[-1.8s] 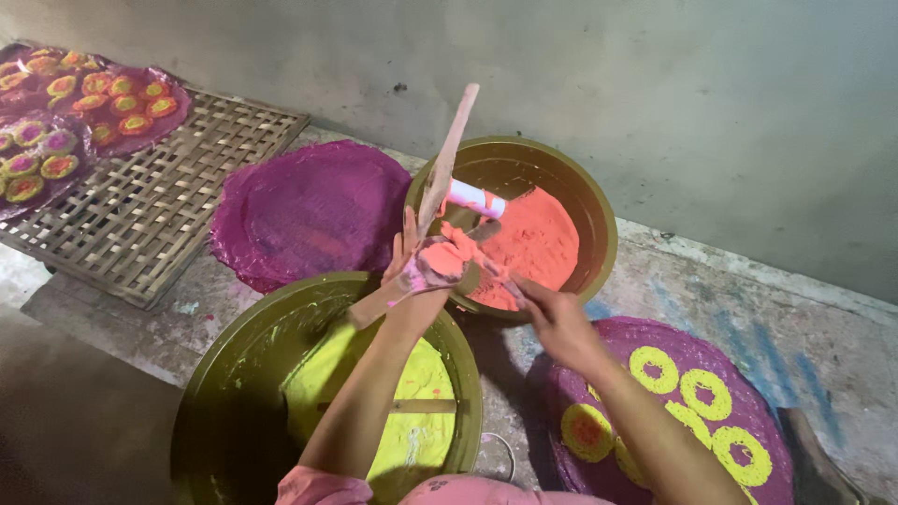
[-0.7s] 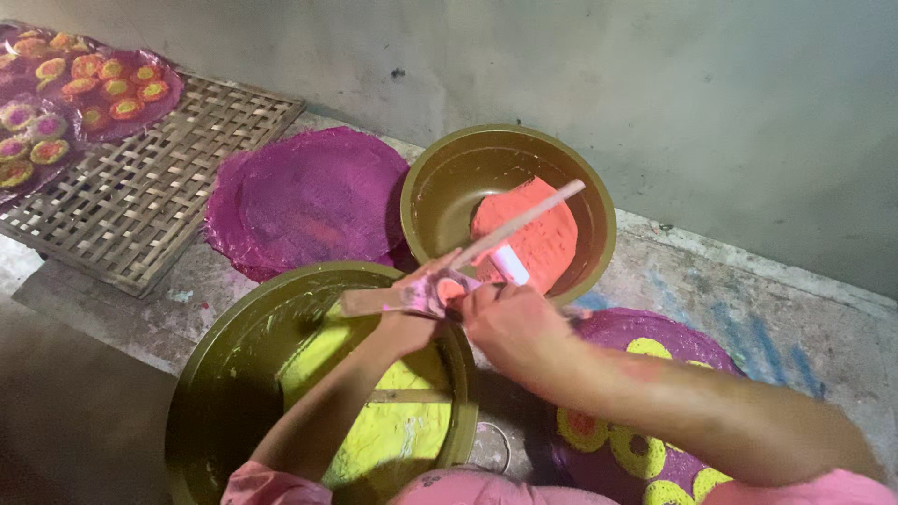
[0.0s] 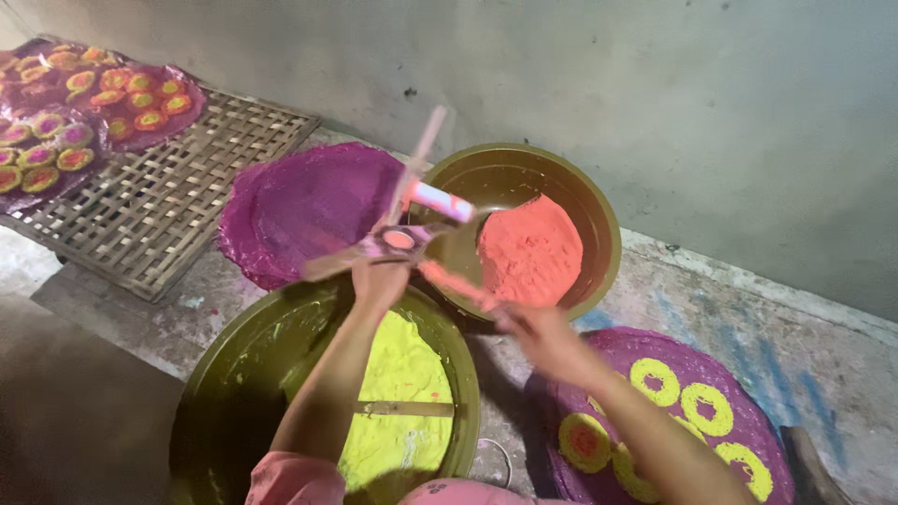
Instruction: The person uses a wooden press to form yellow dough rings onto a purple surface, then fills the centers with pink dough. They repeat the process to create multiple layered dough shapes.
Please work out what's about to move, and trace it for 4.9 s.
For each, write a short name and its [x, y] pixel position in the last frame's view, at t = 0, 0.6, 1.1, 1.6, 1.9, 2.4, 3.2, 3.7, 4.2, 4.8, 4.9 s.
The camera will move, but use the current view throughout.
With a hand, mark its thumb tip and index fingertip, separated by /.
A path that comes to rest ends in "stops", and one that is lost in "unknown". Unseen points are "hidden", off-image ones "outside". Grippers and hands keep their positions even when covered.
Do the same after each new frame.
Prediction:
pink-stained wooden dough press: [400, 236] [409, 246] [459, 251] [385, 221] [542, 328] [607, 491] [590, 473] [543, 428] outside outside outside
wooden spatula with pink dough stains: [470, 292] [509, 228] [489, 236] [519, 243] [510, 265] stops
left hand: [414, 243]/[396, 220] [418, 292]/[434, 260] [482, 287]/[484, 270] [413, 254]/[415, 242] [506, 372]/[530, 363] outside/[581, 459] outside/[598, 466] [553, 486]/[547, 448] outside outside outside/[648, 502]
right hand: [505, 322]/[496, 304] [543, 259]/[533, 233] [508, 276]/[501, 267] [524, 251]/[513, 237] [643, 278]/[600, 218] [787, 471]/[691, 364] outside outside outside/[748, 454] outside/[730, 502] outside

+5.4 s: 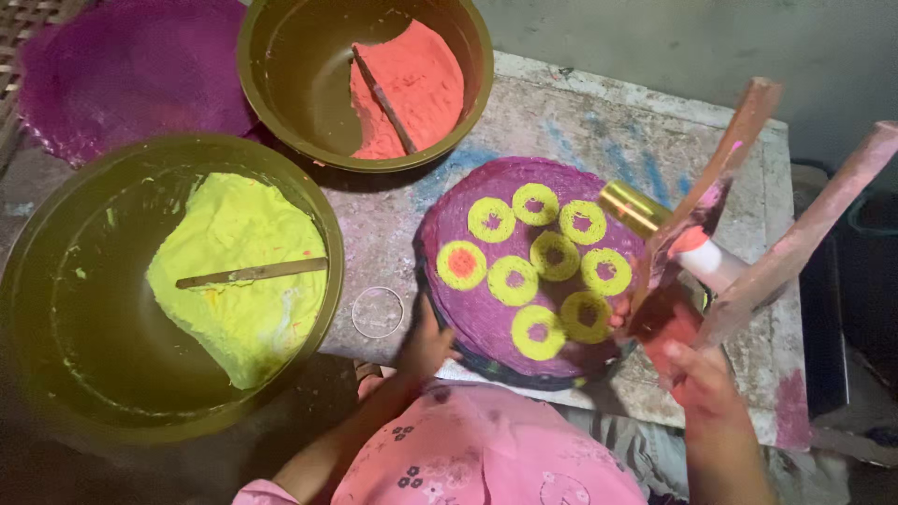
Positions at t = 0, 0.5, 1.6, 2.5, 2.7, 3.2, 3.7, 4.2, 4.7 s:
pink-stained wooden dough press: [710, 264] [581, 281] [513, 282] [572, 325] [563, 305] [527, 237] [534, 236] [581, 251] [580, 262]
left hand: [458, 326]/[427, 283] [454, 229]/[438, 187] [411, 205]/[427, 211] [481, 232]/[495, 238] [473, 211]/[491, 218] [432, 148]/[449, 160] [414, 141]/[461, 144] [493, 157]/[513, 175] [505, 162]/[522, 175]
right hand: [670, 352]/[640, 289] [634, 337]/[564, 325] [549, 308]/[550, 350] [608, 352]/[606, 402] [602, 328]/[586, 363] [554, 261]/[552, 290] [564, 257]/[542, 289] [611, 278]/[608, 312] [614, 286]/[600, 325]

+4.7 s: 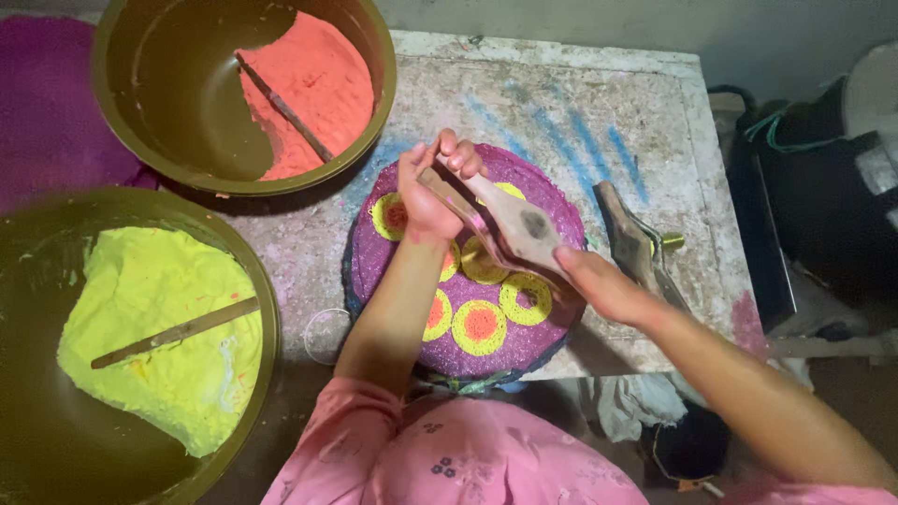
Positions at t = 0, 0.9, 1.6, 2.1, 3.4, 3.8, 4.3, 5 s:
pink-stained wooden dough press: [522, 231] [564, 259] [574, 218] [551, 167] [475, 152] [474, 145] [555, 135] [608, 218]
left hand: [421, 144]/[442, 154] [480, 169]/[497, 186] [484, 128]/[503, 150] [452, 75]/[479, 102] [369, 67]/[395, 98] [388, 86]/[436, 94] [411, 188]/[402, 150] [366, 277]/[354, 273]
right hand: [560, 249]/[555, 288] [602, 282]/[597, 316] [609, 239]/[610, 267] [590, 184]/[588, 217] [503, 168]/[511, 178] [503, 165]/[512, 180] [568, 170]/[568, 182] [611, 246]/[634, 254]

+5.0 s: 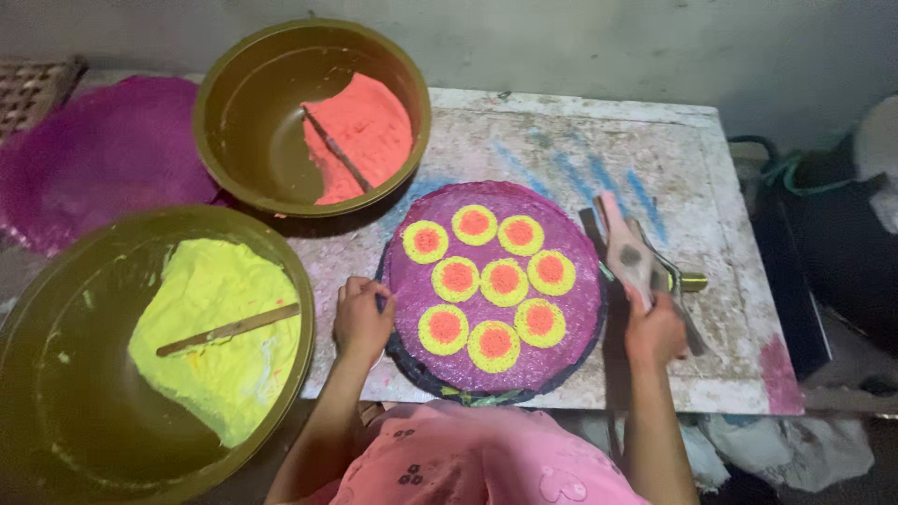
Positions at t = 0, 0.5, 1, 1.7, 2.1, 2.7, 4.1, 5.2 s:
pink-stained wooden dough press: [627, 257] [627, 255] [612, 260] [612, 260] [612, 260] [612, 260] [612, 260] [657, 250]
purple mesh sheet with dough rings: [495, 285] [495, 285] [487, 289] [656, 168] [655, 168] [650, 162] stops
round base stacked with purple sheets: [492, 295] [492, 295] [492, 295] [492, 295] [492, 295] [474, 271] [485, 259] [480, 234]
thin metal ring: [362, 353] [362, 353] [362, 353] [362, 353] [362, 353] [362, 353] [362, 353] [377, 337]
dark wooden press with brass nozzle: [668, 288] [668, 288] [668, 288] [668, 288] [668, 288] [667, 287] [678, 339] [678, 339]
left hand: [395, 300]/[385, 296] [389, 305]/[378, 297] [395, 308]/[381, 299] [623, 110]/[608, 110] [631, 140]/[619, 129] [396, 310]/[380, 298] [435, 319]/[435, 298] [358, 343]/[356, 334]
right hand: [630, 282]/[654, 292] [627, 267]/[641, 250] [558, 240]/[562, 235] [769, 111]/[768, 117] [734, 141]/[764, 122] [649, 313]/[699, 289] [557, 320]/[573, 297] [648, 281]/[644, 290]

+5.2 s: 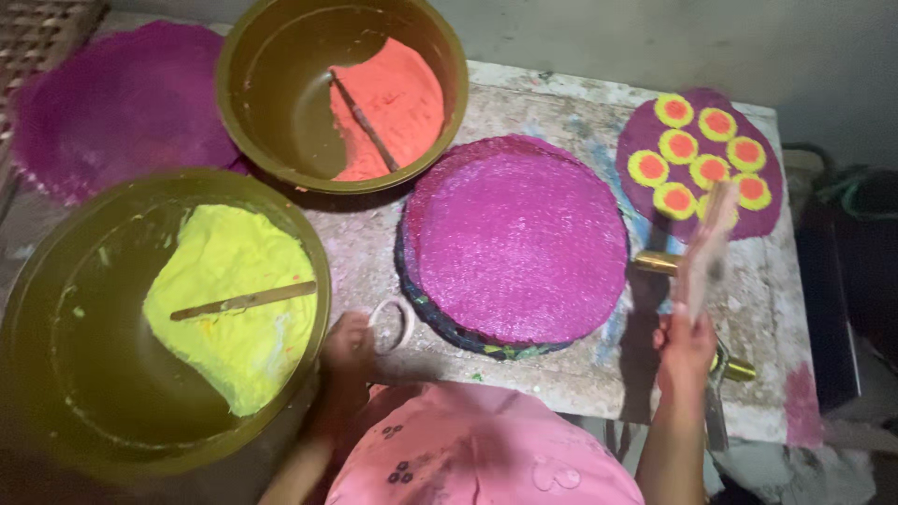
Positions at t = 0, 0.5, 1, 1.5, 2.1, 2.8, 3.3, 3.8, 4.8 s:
pink-stained wooden dough press: [697, 267] [545, 276] [380, 401] [222, 264] [253, 188] [243, 75] [253, 91] [240, 77] [196, 143]
wooden spatula with pink dough stains: [363, 121] [363, 121] [363, 121] [363, 121] [363, 121] [372, 69] [357, 115] [352, 154] [272, 129]
thin metal ring: [390, 325] [426, 303] [466, 279] stops
left hand: [369, 329]/[369, 320] [494, 311]/[478, 255] [373, 407]/[400, 375] [142, 326]/[193, 295] [263, 241]/[266, 229] [264, 81]/[272, 95] [278, 100]/[276, 102] [264, 84]/[273, 103] [225, 159]/[226, 145]
right hand: [681, 297]/[675, 306] [579, 344]/[569, 326] [426, 381]/[444, 349] [375, 189]/[322, 172] [345, 121]/[341, 116] [355, 71]/[361, 57] [371, 120]/[373, 115] [364, 155]/[352, 145] [334, 126]/[282, 107]

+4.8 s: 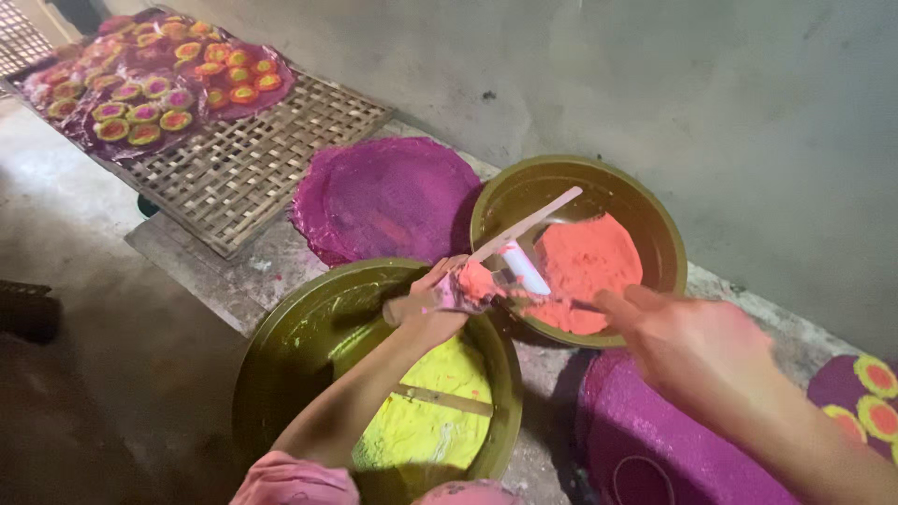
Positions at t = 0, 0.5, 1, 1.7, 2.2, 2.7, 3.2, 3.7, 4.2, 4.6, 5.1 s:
pink-stained wooden dough press: [471, 278] [480, 290] [501, 308] [476, 281] [480, 258] [438, 218] [597, 380] outside outside outside outside
wooden spatula with pink dough stains: [550, 300] [536, 314] [521, 317] [545, 312] [540, 308] [555, 274] [560, 280] stops
left hand: [492, 302]/[496, 290] [494, 297]/[495, 272] [516, 326]/[521, 298] [490, 280]/[481, 254] [488, 261]/[481, 226] [460, 234]/[457, 224] [569, 421]/[578, 375] outside [710, 404]/[807, 369] [606, 399]/[625, 402] [584, 399]/[601, 405]
right hand: [632, 336]/[587, 301] [593, 341]/[539, 313] [546, 345]/[541, 324] [608, 351]/[588, 320] [564, 344]/[556, 312] [582, 321]/[573, 316] [690, 365]/[701, 301] outside/[697, 502] outside outside outside

